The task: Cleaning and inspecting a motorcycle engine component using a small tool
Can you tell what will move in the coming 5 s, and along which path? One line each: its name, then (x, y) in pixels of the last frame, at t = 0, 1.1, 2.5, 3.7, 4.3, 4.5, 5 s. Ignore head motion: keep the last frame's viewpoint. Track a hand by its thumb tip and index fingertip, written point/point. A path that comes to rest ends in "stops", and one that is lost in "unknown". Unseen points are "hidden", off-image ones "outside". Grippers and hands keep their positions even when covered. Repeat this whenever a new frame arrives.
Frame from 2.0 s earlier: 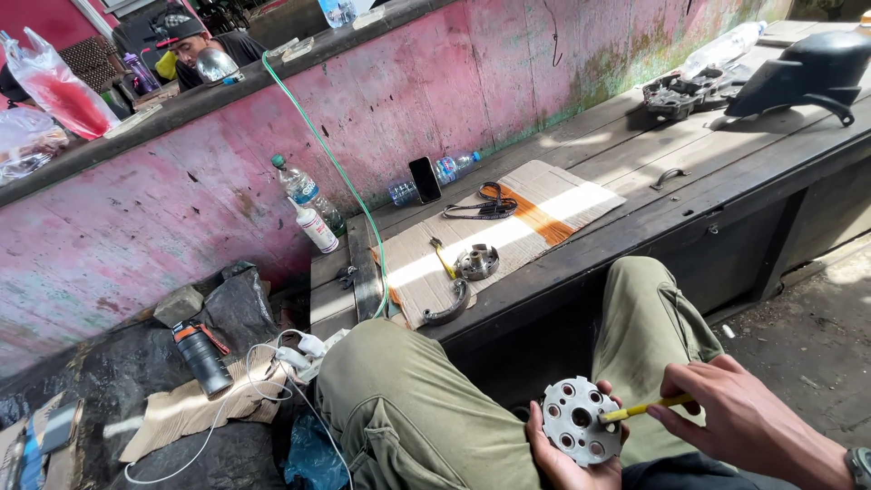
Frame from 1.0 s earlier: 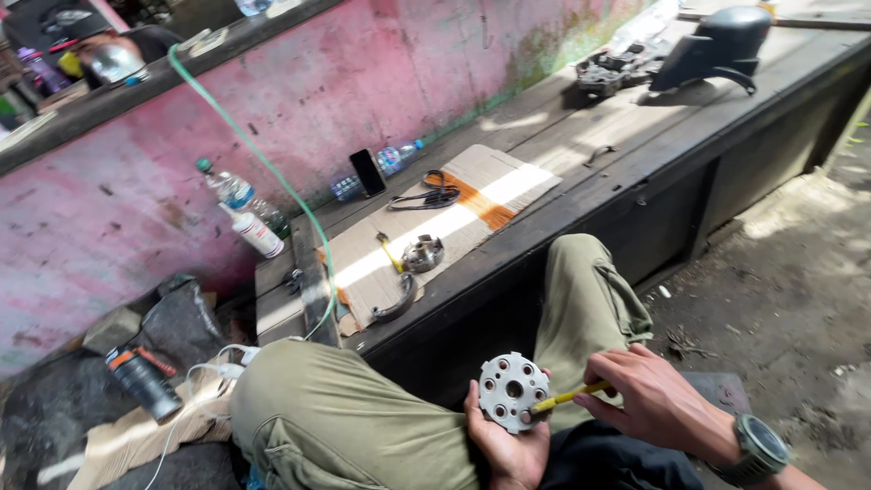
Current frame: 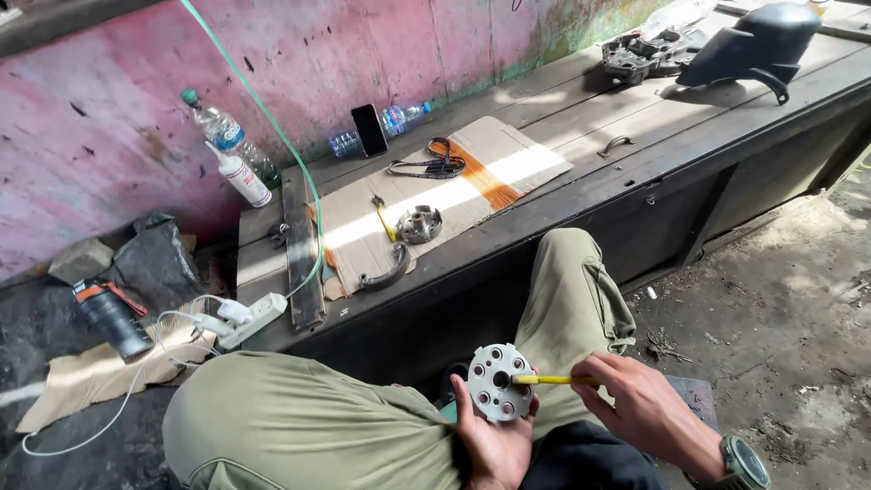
round grey metal clutch plate with holes: (499, 381) (499, 388) (427, 344) (450, 339) (435, 344) stops
yellow-handled small brush: (555, 380) (550, 386) (479, 324) (488, 300) (479, 301) (478, 305) (474, 332)
left hand: (452, 379)/(496, 357) (451, 377)/(490, 371) (378, 345)/(404, 342) (409, 338)/(433, 330) (393, 350)/(417, 341) (396, 350)/(418, 343) (395, 350)/(422, 332)
right hand: (574, 389)/(579, 385) (571, 396)/(564, 387) (498, 328)/(493, 323) (502, 273)/(502, 273) (494, 275)/(496, 274) (490, 280)/(492, 281) (486, 308)/(488, 302)

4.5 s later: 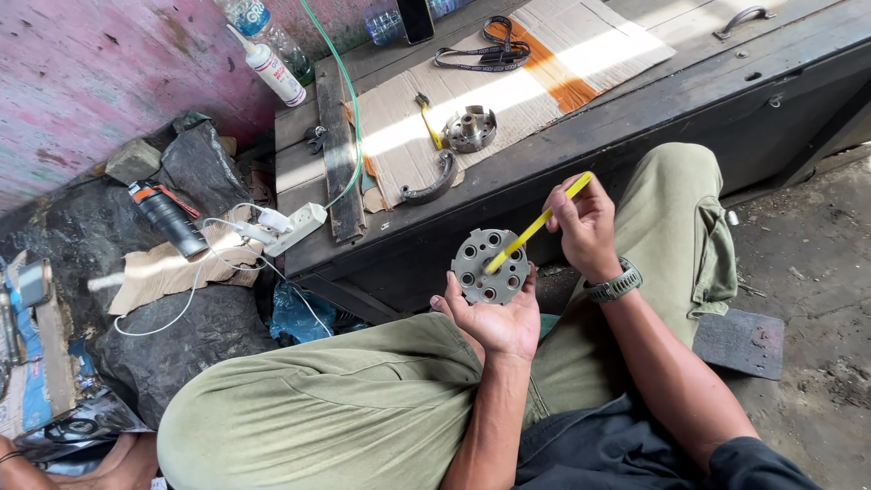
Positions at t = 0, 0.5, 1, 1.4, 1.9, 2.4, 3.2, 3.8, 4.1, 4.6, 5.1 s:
yellow-handled small brush: (539, 222) (532, 252) (563, 226) (571, 226) (566, 236) (576, 231) (556, 242) (568, 234) (569, 234) (550, 253) (563, 247)
left hand: (444, 267)/(467, 260) (443, 267)/(472, 248) stops
right hand: (557, 193)/(558, 194) (551, 227)/(553, 220) (552, 229)/(543, 244) (559, 229)/(550, 242) (550, 240)/(546, 256) (567, 231)/(557, 250) (540, 244)/(537, 256) (554, 232)/(549, 251) (557, 234)/(551, 251) (532, 250)/(531, 267) (549, 239)/(544, 256)

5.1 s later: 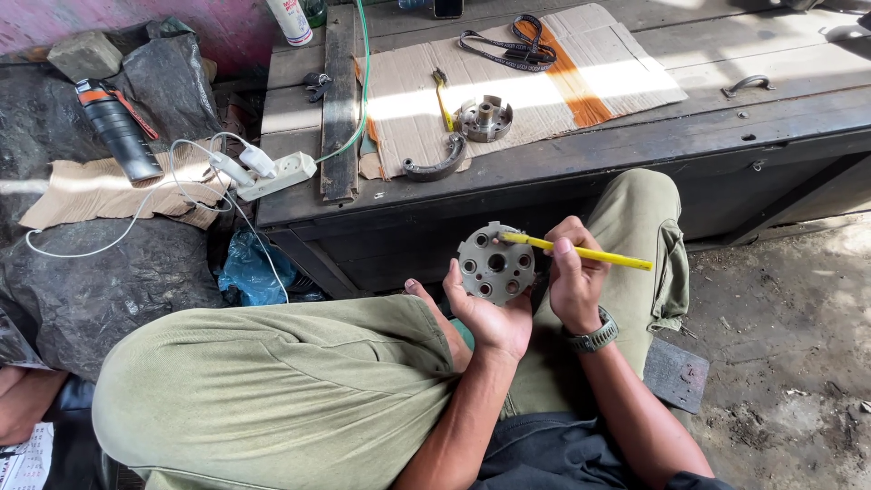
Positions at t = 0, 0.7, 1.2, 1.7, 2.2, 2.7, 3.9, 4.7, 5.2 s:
round grey metal clutch plate with holes: (497, 263) (495, 262) (495, 262) (496, 262) (495, 261) (495, 261) (511, 263) (464, 263) (488, 268)
yellow-handled small brush: (574, 250) (563, 260) (558, 267) (557, 260) (572, 251) (555, 261) (590, 227) (555, 189) (626, 193)
left hand: (455, 255)/(483, 239) (457, 257)/(484, 243) (455, 253)/(480, 243) (455, 253)/(483, 241) (453, 249)/(482, 240) (456, 257)/(481, 244) (468, 245)/(494, 229) (404, 251)/(448, 222) (424, 255)/(497, 215)
right hand: (564, 240)/(552, 256) (546, 249)/(536, 264) (539, 256)/(530, 272) (545, 247)/(530, 265) (564, 240)/(543, 254) (540, 249)/(526, 263) (571, 218)/(566, 225) (543, 192)/(522, 195) (621, 189)/(596, 199)

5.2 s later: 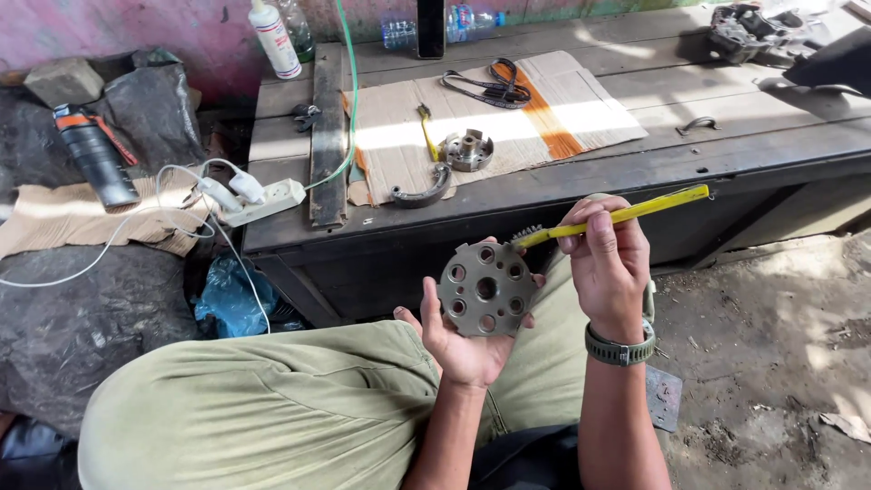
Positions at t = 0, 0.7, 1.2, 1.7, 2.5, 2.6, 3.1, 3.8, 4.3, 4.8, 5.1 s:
round grey metal clutch plate with holes: (486, 289) (483, 287) (476, 291) (474, 292) (476, 295) (477, 295) (473, 294) (470, 293) stops
yellow-handled small brush: (610, 218) (589, 222) (578, 223) (582, 222) (579, 226) (577, 227) (546, 236) (569, 228) (543, 239) (553, 234) (558, 231)
left hand: (425, 277)/(492, 238) (423, 282)/(488, 237) (412, 287)/(468, 246) (416, 286)/(465, 247) (416, 289)/(465, 252) (419, 288)/(465, 254) (418, 289)/(461, 255) (415, 289)/(461, 252) (412, 290)/(460, 251) stops
right hand: (605, 214)/(583, 224) (561, 231)/(563, 231) (546, 235)/(551, 225) (555, 226)/(555, 216) (555, 227)/(553, 214) (550, 227)/(548, 215) (522, 241)/(518, 230) (548, 232)/(542, 218) (522, 247)/(516, 232) (532, 239)/(526, 225) (534, 237)/(529, 224)

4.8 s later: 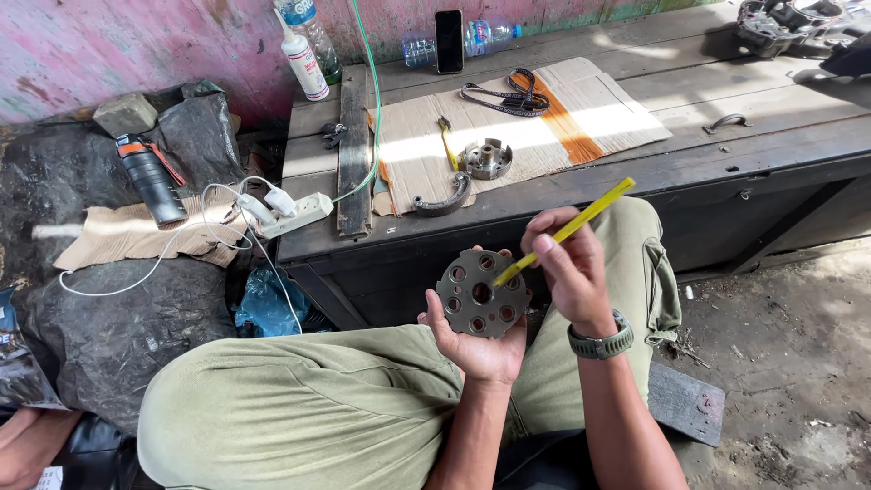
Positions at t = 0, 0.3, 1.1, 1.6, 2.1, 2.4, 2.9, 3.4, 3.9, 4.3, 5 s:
yellow-handled small brush: (565, 233) (569, 230) (576, 227) (571, 227) (570, 231) (570, 229) (567, 232) (550, 241) (545, 244) (547, 240) (565, 227)
right hand: (544, 239)/(539, 225) (546, 236)/(541, 224) (558, 228)/(550, 216) (550, 229)/(542, 216) (548, 233)/(540, 217) (548, 232)/(545, 217) (543, 239)/(538, 221) (528, 247)/(520, 231) (524, 250)/(517, 233) (523, 249)/(518, 232) (541, 233)/(536, 217)

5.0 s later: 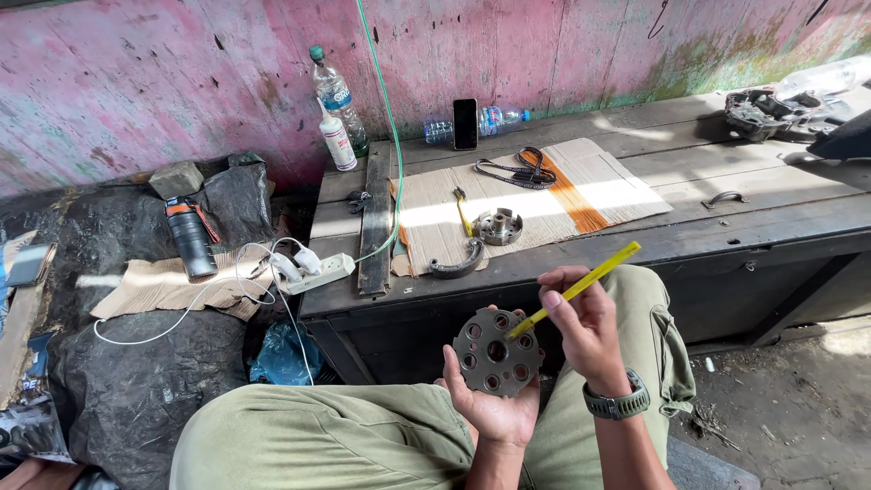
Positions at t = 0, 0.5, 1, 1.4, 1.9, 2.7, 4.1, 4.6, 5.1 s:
yellow-handled small brush: (573, 290) (552, 302) (569, 297) (572, 296) (573, 296) (575, 295) (546, 307) (559, 301) (556, 304)
right hand: (551, 295)/(546, 281) (532, 310)/(525, 294) (546, 302)/(541, 285) (548, 301)/(543, 284) (550, 300)/(545, 284) (551, 299)/(546, 281) (525, 314)/(517, 298) (535, 302)/(530, 285) (533, 306)/(527, 293)

